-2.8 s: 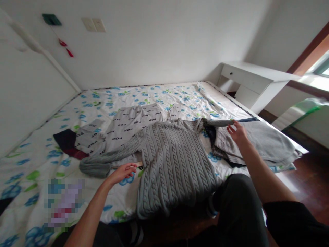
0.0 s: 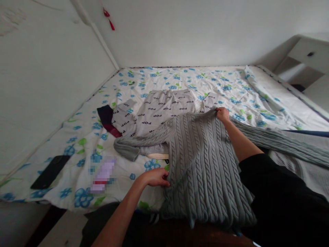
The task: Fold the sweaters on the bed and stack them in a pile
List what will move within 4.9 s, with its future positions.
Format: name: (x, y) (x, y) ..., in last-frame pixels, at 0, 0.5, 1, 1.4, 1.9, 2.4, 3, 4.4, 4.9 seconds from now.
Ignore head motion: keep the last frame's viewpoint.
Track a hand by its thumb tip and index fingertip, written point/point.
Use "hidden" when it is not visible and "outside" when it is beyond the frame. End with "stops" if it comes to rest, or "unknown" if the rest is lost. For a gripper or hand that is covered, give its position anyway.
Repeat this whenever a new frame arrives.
grey cable-knit sweater: (202, 165) (204, 164) (204, 168) (207, 170) (229, 199) (219, 182) (204, 164) (203, 156) (203, 176)
left hand: (168, 186)/(162, 184) (154, 163)/(153, 155) (135, 156)/(134, 153) (132, 163)/(134, 157) (19, 170)/(7, 165) (75, 172)/(71, 171) (177, 208)/(168, 198) unknown
right hand: (216, 113)/(215, 112) (209, 128)/(207, 124) (236, 175)/(228, 169) (235, 169)/(228, 164) (234, 166)/(228, 161) (238, 171)/(234, 165) (254, 202)/(256, 194) outside (190, 157)/(182, 152)

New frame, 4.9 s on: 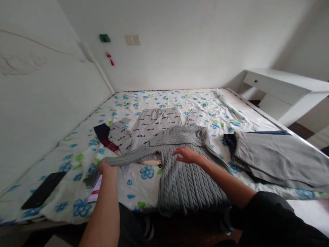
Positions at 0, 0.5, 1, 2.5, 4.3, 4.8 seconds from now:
grey cable-knit sweater: (188, 168) (198, 166) (194, 167) (196, 168) (189, 165) (186, 165)
left hand: (114, 153)/(113, 152) (134, 114)/(131, 109) (164, 148)/(166, 141) (192, 139)/(196, 137) (158, 131)/(157, 133) unknown
right hand: (178, 158)/(172, 155) (213, 159)/(207, 156) (214, 155)/(209, 152) (211, 153)/(210, 152) (207, 135)/(210, 135) (204, 126)/(208, 125)

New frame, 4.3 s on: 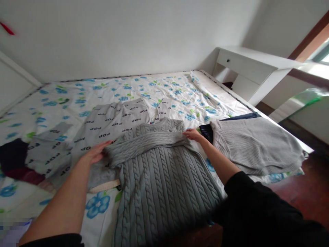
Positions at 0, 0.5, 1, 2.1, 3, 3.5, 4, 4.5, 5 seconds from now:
grey cable-knit sweater: (162, 178) (159, 178) (162, 181) (169, 204) (170, 214) stops
right hand: (181, 133)/(185, 132) (177, 123)/(182, 122) (175, 125)/(179, 122) (201, 178)/(199, 171) outside/(308, 246) unknown

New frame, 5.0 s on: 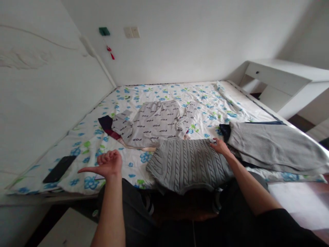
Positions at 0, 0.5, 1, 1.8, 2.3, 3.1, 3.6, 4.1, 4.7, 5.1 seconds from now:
grey cable-knit sweater: (189, 163) (188, 163) (182, 151) (178, 142) (177, 144) (178, 145) (178, 146) (179, 145) (181, 151) (181, 151)
right hand: (210, 144)/(213, 140) (206, 146)/(210, 145) (211, 128)/(211, 126) (201, 158)/(194, 155) (203, 165)/(196, 156) (213, 160)/(207, 154) (214, 168)/(215, 165) unknown

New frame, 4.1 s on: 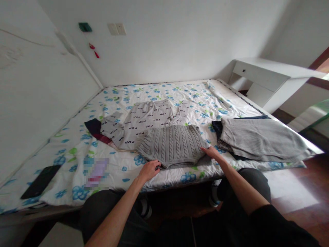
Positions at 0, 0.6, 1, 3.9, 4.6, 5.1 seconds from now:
grey cable-knit sweater: (174, 145) (176, 152) (176, 152) (292, 135) (255, 131) (255, 131)
left hand: (158, 169)/(160, 169) (148, 156)/(147, 154) (144, 155)/(143, 154) (239, 112)/(233, 109) (152, 149)/(153, 143) unknown

